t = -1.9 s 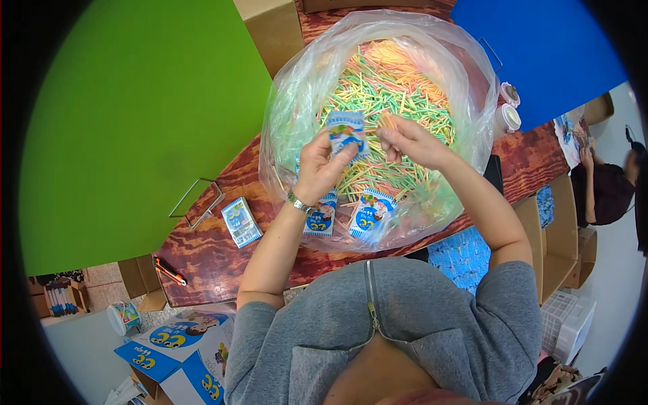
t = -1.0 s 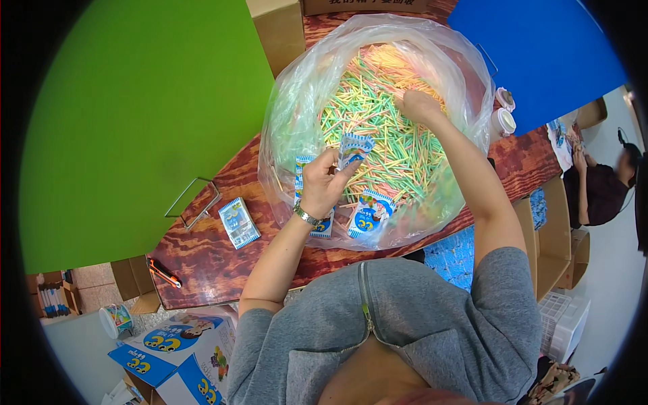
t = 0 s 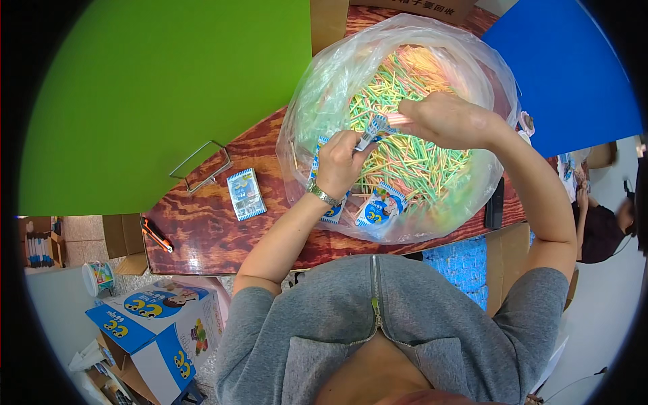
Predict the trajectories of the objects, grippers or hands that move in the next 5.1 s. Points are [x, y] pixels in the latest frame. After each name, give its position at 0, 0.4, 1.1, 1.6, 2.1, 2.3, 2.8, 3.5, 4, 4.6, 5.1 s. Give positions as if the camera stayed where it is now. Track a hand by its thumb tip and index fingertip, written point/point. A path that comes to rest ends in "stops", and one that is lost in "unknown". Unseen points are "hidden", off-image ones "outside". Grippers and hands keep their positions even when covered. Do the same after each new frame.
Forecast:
blue and white candy packet: [372, 132] [372, 138] [330, 199] [342, 182] hidden hidden hidden hidden [340, 196] stops
blue and white candy packet: [382, 207] [382, 207] [378, 206] [383, 192] [379, 180] [378, 162] [374, 161] [377, 153] [409, 104] [406, 134] [408, 126]
bunch of candy sticks: [398, 119] [387, 137] hidden hidden hidden hidden hidden hidden hidden hidden hidden
bunch of candy sticks: hidden hidden hidden hidden hidden hidden [437, 81] [435, 75] [431, 145] [421, 99] hidden
left hand: [372, 146]/[361, 140] [366, 151]/[361, 140] [330, 212]/[322, 204] [346, 186]/[327, 164] [376, 182]/[375, 184] [381, 173]/[369, 173] [376, 172]/[371, 167] [381, 164]/[380, 156] [411, 105]/[415, 103] [404, 128]/[412, 123] [407, 134]/[409, 118]
right hand: [405, 128]/[416, 120] [391, 145]/[387, 113] [393, 197]/[396, 186] [403, 180]/[398, 173] [388, 166]/[392, 159] [394, 155]/[392, 147] [441, 91]/[438, 82] [441, 80]/[444, 77] [416, 127]/[412, 138] [414, 97]/[407, 104] [410, 119]/[409, 129]

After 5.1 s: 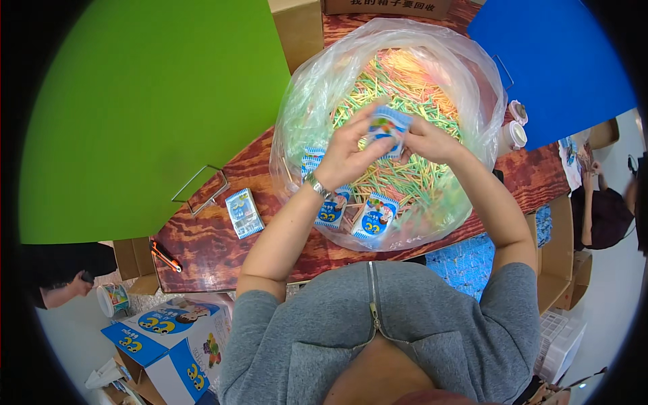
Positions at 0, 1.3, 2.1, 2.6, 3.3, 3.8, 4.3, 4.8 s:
blue and white candy packet: [387, 133] [349, 148] [350, 152] [329, 203] hidden hidden hidden hidden
blue and white candy packet: [376, 218] [376, 218] [376, 218] [378, 211] [383, 190] [380, 162] [373, 166] [375, 169]
bunch of candy sticks: hidden hidden hidden hidden hidden hidden [420, 56] [434, 80]
left hand: [387, 141]/[389, 124] [356, 158]/[341, 154] [363, 164]/[357, 148] [335, 215]/[324, 206] [376, 192]/[373, 187] [381, 177]/[371, 177] [375, 176]/[365, 176] [378, 178]/[362, 182]
right hand: [391, 124]/[392, 135] [381, 153]/[361, 123] [373, 150]/[365, 124] [387, 206]/[392, 190] [389, 176]/[389, 169] [399, 151]/[391, 141] [419, 58]/[415, 52] [437, 86]/[436, 79]

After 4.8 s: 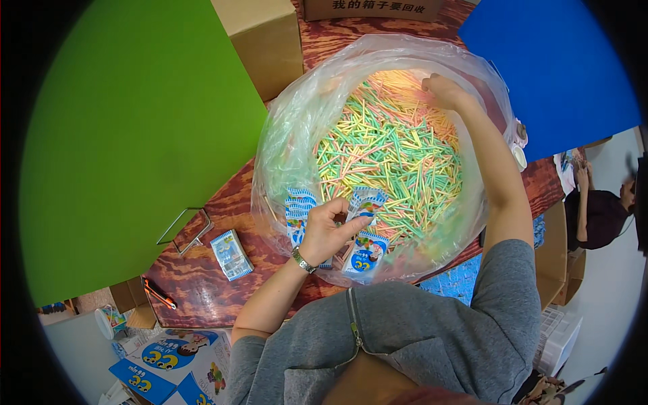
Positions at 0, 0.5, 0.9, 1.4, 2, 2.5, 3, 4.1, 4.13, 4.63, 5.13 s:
blue and white candy packet: [364, 206] [379, 202] [388, 189] [378, 157] [349, 174] [349, 188] [345, 201] [324, 239] [324, 239] [328, 257] [328, 257]
blue and white candy packet: [366, 255] [366, 255] [366, 255] [366, 255] [366, 255] [366, 255] [366, 255] [367, 244] [367, 243] [361, 217] [359, 201]
bunch of candy sticks: [426, 92] [421, 114] [414, 139] [401, 183] [393, 153] [366, 180] hidden hidden hidden hidden hidden
left hand: [368, 220]/[350, 223] [375, 218]/[362, 213] [384, 208]/[366, 205] [381, 157]/[390, 142] [354, 188]/[337, 190] [352, 196]/[337, 191] [347, 205]/[341, 189] [325, 247]/[308, 228] [325, 247]/[307, 226] [354, 223]/[352, 223] [360, 213]/[343, 215]
right hand: [429, 99]/[428, 91] [423, 89]/[419, 81] [440, 99]/[436, 86] [391, 168]/[384, 178] [390, 169]/[380, 156] [384, 185]/[354, 158] [354, 216]/[322, 172] [392, 229]/[386, 223] [393, 228]/[387, 222] [366, 212]/[366, 202] [414, 102]/[414, 93]

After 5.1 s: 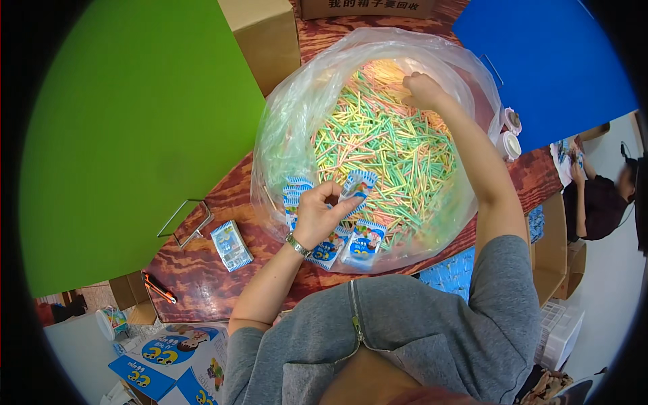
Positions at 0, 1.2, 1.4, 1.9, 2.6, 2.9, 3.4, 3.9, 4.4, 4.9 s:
blue and white candy packet: [356, 190] [367, 168] [349, 170] [348, 176] [343, 183] [344, 184] [328, 216] [328, 241] [319, 236] hidden
bunch of candy sticks: [406, 90] [395, 178] [388, 168] [358, 167] [357, 176] hidden hidden hidden hidden hidden
left hand: [357, 201]/[341, 204] [368, 174]/[369, 164] [356, 181]/[351, 175] [345, 192]/[329, 188] [344, 194]/[332, 182] [345, 197]/[332, 182] [322, 212]/[320, 198] [323, 254]/[311, 229] [320, 244]/[298, 218] [312, 237]/[282, 211]
right hand: [408, 95]/[408, 87] [377, 161]/[372, 171] [379, 169]/[375, 176] [374, 176]/[340, 152] [372, 179]/[332, 146] [373, 184]/[330, 149] [329, 217]/[300, 189] [345, 238]/[337, 216] [327, 206]/[328, 192] [303, 195]/[302, 186]

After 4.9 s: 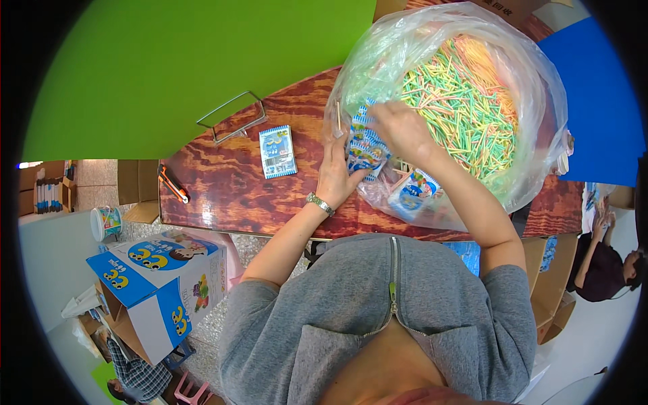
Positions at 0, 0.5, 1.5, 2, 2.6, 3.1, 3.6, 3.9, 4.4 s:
stack of blue candy packets: [368, 144] [367, 163] [366, 167] [343, 166] [454, 245] [463, 343] [473, 326] stops
left hand: [365, 170]/[346, 134] [364, 176]/[347, 129] [366, 191]/[358, 150] [356, 191]/[344, 155] [442, 250]/[489, 225] [473, 274]/[504, 269] [474, 233]/[497, 227] [463, 234]/[485, 227] [458, 241]/[480, 233]
right hand: [377, 123]/[379, 114] [378, 157]/[369, 146] [354, 188]/[366, 133] [342, 191]/[346, 143] [450, 267]/[484, 260] [461, 340]/[471, 344] [471, 328]/[478, 325] [465, 321]/[474, 318] [460, 319]/[470, 319]

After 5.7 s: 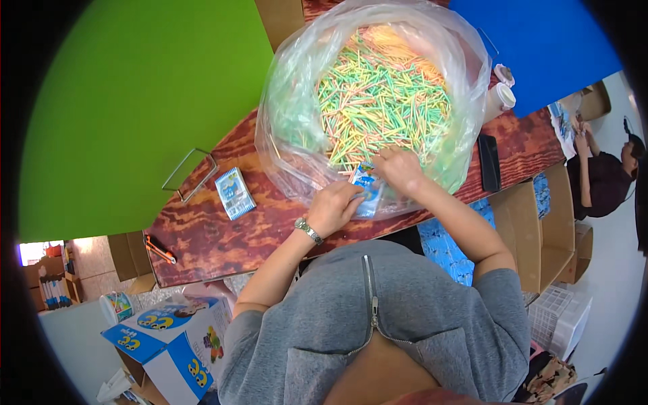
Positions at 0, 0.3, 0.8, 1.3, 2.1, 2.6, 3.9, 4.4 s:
blue and white candy packet: [367, 184] [370, 175] [379, 110] [373, 99] [363, 98] [356, 90] [352, 88] [336, 104]
bunch of candy sticks: hidden hidden hidden [408, 52] [402, 40] [385, 71] [361, 76] hidden
left hand: [359, 200]/[358, 192] [363, 161]/[361, 149] [378, 125]/[370, 131] [374, 118]/[365, 123] [365, 117]/[360, 117] [355, 108]/[345, 107] [358, 102]/[347, 93] [350, 113]/[343, 105]
right hand: [378, 175]/[381, 164] [391, 160]/[386, 152] [386, 107]/[384, 99] [405, 55]/[409, 50] [404, 47]/[407, 45] [388, 72]/[398, 82] [385, 67]/[387, 68] [347, 107]/[327, 90]

